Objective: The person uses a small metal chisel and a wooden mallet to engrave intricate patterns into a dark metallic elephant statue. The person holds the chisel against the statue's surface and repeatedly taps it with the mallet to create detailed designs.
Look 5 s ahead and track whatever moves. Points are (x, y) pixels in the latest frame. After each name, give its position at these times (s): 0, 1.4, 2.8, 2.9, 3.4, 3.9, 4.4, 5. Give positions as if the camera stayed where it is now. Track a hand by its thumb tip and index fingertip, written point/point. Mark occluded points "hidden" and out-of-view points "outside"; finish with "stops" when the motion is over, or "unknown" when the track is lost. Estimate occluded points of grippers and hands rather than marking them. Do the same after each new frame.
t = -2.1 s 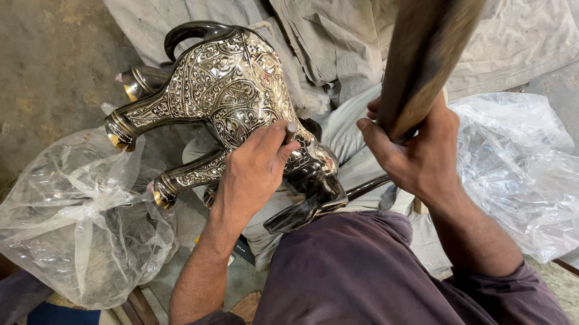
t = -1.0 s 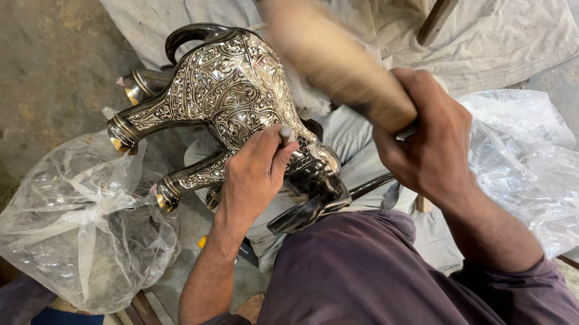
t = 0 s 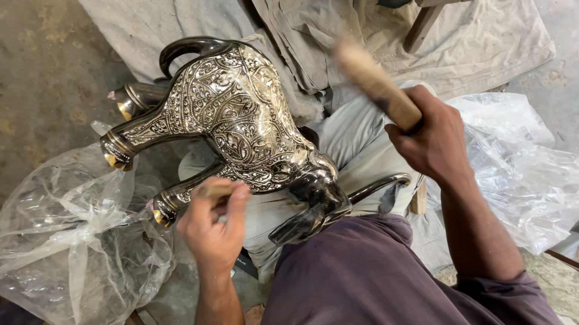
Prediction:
wooden mallet stick: (389, 97) (388, 113) (399, 105) (380, 102) (383, 113) (386, 116) (370, 116) (349, 104)
small metal chisel: (220, 191) (219, 229) (258, 137) (258, 135) (253, 146) (253, 144) (252, 146) (252, 140)
left hand: (242, 188)/(232, 185) (233, 226)/(221, 220) (274, 147)/(265, 134) stops
right hand: (393, 128)/(403, 108) (373, 140)/(391, 120) (415, 108)/(394, 70) (406, 112)/(381, 65) (377, 110)/(345, 85) (372, 113)/(345, 82) (376, 109)/(354, 77) (384, 102)/(354, 61)

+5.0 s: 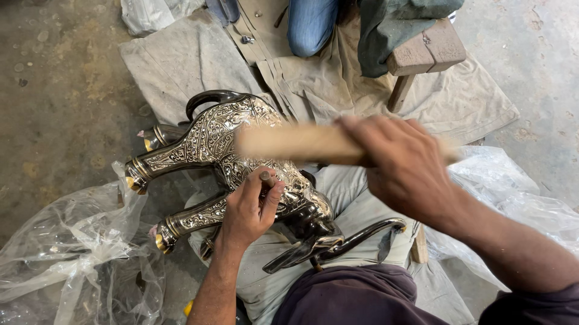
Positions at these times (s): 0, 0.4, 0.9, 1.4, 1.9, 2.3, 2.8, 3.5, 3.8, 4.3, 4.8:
wooden mallet stick: (344, 145) (344, 130) (333, 136) (340, 135) (333, 133) (346, 135) (337, 136) (334, 115) (357, 132) (346, 137) (354, 139)
small metal chisel: (265, 181) (266, 179) (265, 181) (267, 181) (268, 182) (269, 182) (270, 181) (272, 181) (271, 187) (272, 185) (270, 191)
right hand: (370, 143)/(345, 114) (356, 148)/(339, 105) (349, 149)/(332, 117) (363, 140)/(334, 116) (354, 145)/(340, 124) (366, 136)/(345, 120) (365, 149)/(345, 130) (352, 140)/(345, 125) (350, 120)/(348, 119) (362, 134)/(344, 125) (365, 133)/(351, 125)

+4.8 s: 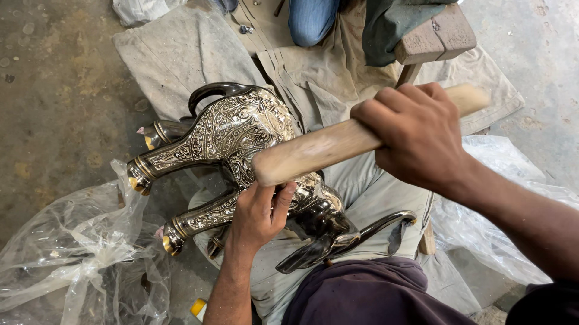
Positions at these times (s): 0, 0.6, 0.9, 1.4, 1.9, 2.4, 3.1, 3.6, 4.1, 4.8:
wooden mallet stick: (369, 134) (356, 137) (392, 146) (376, 148) (352, 137) (343, 146) (351, 140) (388, 161) (400, 180) (392, 184)
small metal chisel: (279, 188) (282, 176) (280, 182) (271, 193) (268, 188) (264, 202) (264, 201) (235, 198) (314, 171) (321, 178)
left hand: (293, 185)/(288, 169) (292, 183)/(287, 171) (290, 185)/(284, 176) (288, 191)/(275, 179) (282, 188)/(272, 175) (283, 191)/(272, 183) (281, 191)/(272, 182) (257, 199)/(244, 189) (313, 190)/(313, 163) (314, 193)/(320, 171)
right hand: (380, 127)/(367, 119) (375, 146)/(374, 132) (393, 137)/(388, 132) (382, 158)/(376, 123) (369, 148)/(366, 128) (365, 139)/(349, 128) (353, 135)/(340, 123) (392, 175)/(397, 150) (403, 212)/(406, 168) (400, 204)/(393, 164)

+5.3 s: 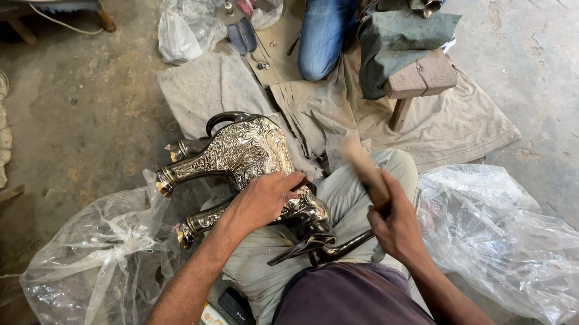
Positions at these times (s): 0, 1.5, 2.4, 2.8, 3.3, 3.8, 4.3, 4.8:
wooden mallet stick: (373, 181) (360, 161) (358, 169) (369, 174) (365, 173) (365, 171) (360, 169) (372, 170)
small metal chisel: (299, 183) (280, 183) (282, 183) (281, 187) stops
left hand: (295, 195)/(300, 176) (285, 195)/(280, 176) (287, 195)/(282, 178) (287, 197)/(283, 180) (288, 200)/(284, 184) (288, 198)/(285, 184) (288, 197)/(284, 182) (288, 195)/(289, 175)
right hand: (372, 211)/(382, 171) (365, 187)/(369, 148) (369, 180)/(358, 152) (377, 173)/(359, 158) (374, 175)/(359, 155) (375, 177)/(360, 155) (371, 181)/(363, 156) (372, 167)/(361, 154)

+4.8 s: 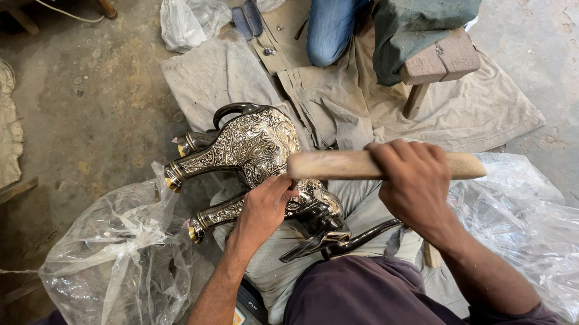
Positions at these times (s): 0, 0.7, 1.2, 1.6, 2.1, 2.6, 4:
wooden mallet stick: (385, 165) (376, 160) (361, 153) (393, 161) (401, 162) (400, 173) (403, 173)
small metal chisel: (292, 184) (269, 190) (259, 190) (310, 177) (328, 173) (328, 170) (322, 174)
left hand: (297, 190)/(298, 169) (285, 194)/(275, 188) (279, 194)/(270, 187) (317, 188)/(310, 168) (331, 186)/(326, 168) (330, 186)/(325, 167) (326, 187)/(323, 167)
right hand: (385, 161)/(375, 148) (385, 174)/(372, 144) (377, 167)/(361, 136) (401, 170)/(391, 148) (406, 170)/(397, 152) (406, 186)/(398, 160) (411, 185)/(402, 163)

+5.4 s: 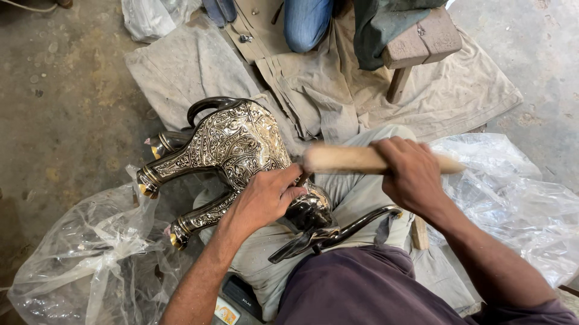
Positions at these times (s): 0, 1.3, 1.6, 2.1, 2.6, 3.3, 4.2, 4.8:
wooden mallet stick: (382, 161) (403, 143) (399, 145) (379, 176) (415, 125) (381, 157) (381, 166) (388, 159)
small metal chisel: (302, 177) (307, 174) (306, 174) (306, 174) (302, 166) (304, 170) (306, 168) (293, 161)
left hand: (306, 189)/(302, 167) (307, 190)/(304, 169) (306, 187)/(302, 171) (307, 185)/(307, 164) (309, 182)/(301, 159) (309, 182)/(300, 168) (309, 181)/(306, 160) (306, 175)/(296, 156)
right hand: (393, 168)/(377, 148) (379, 176)/(386, 154) (375, 176)/(385, 161) (385, 188)/(376, 162) (382, 162)/(392, 134) (388, 171)/(379, 145) (387, 174)/(376, 155) (394, 171)/(387, 146)

